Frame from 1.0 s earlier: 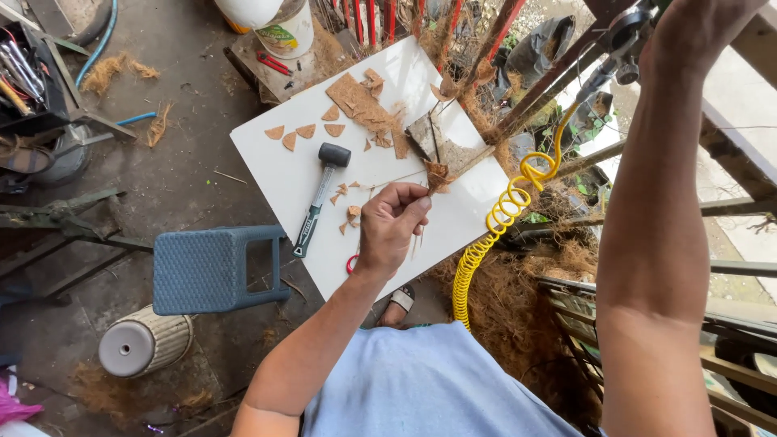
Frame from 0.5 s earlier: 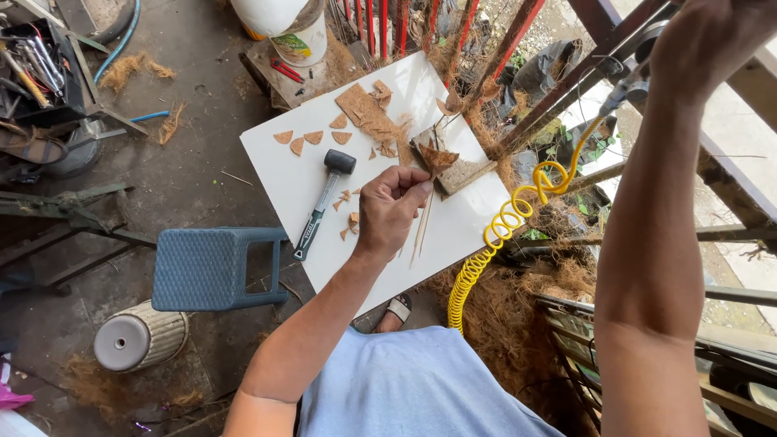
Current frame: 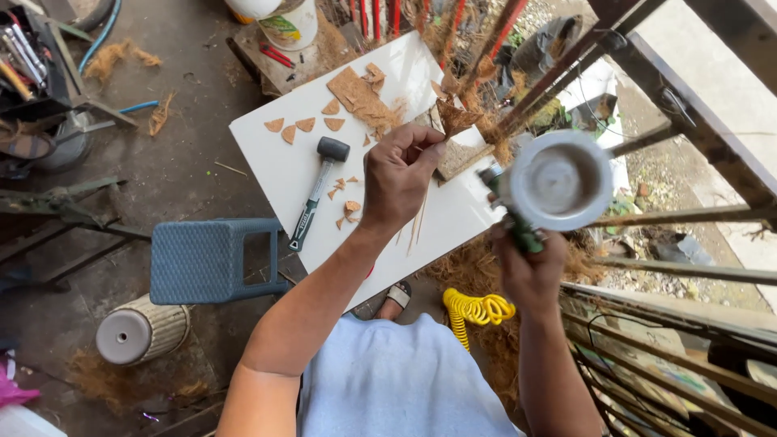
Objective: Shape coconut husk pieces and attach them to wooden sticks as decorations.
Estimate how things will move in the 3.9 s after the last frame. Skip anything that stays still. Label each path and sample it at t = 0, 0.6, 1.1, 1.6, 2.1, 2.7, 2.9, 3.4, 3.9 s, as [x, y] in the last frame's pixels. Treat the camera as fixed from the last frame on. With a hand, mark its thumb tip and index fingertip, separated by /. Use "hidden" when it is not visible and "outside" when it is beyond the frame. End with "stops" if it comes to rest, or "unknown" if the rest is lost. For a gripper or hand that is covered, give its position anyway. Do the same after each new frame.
coconut husk flower on a stick: [454, 119] [469, 140] [465, 140] [469, 149] [476, 154] [473, 155] [475, 157] [458, 205] [461, 217]
green spray gun with metal cup: [540, 198] [530, 206] [527, 210] [526, 202] [523, 201] [527, 209] [547, 216] [572, 228] [546, 215]
yellow coiled air hose: [476, 308] [468, 324] [468, 326] [467, 323] [469, 328] [471, 324] [470, 329] [506, 345] [532, 335]
left hand: [439, 144]/[441, 141] [447, 163]/[452, 160] [444, 165]/[449, 162] [448, 165]/[450, 161] [451, 166]/[453, 162] [450, 163]/[449, 158] [453, 166]/[452, 160] [438, 204]/[440, 201] [437, 214]/[439, 213]
right hand: [495, 224]/[491, 225] [491, 241]/[497, 219] [487, 240]/[494, 217] [490, 237]/[502, 209] [488, 237]/[503, 209] [490, 241]/[502, 213] [501, 249]/[506, 221] [533, 282]/[521, 250] [537, 283]/[528, 270]

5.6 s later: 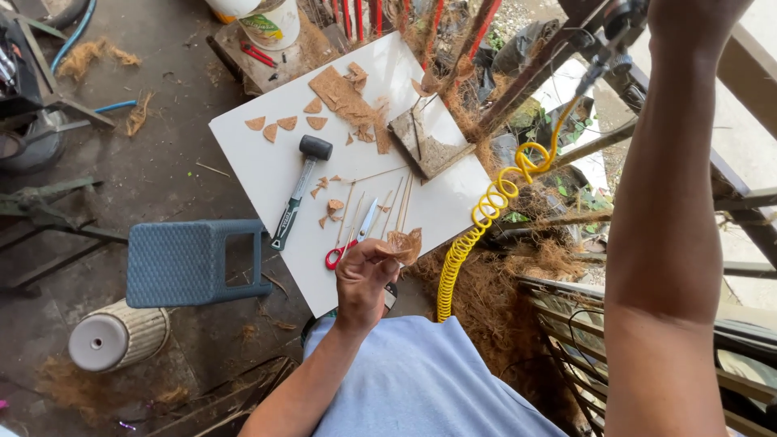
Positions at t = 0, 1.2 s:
yellow coiled air hose: [483, 216] [443, 206]
right hand: outside [403, 273]/[402, 241]

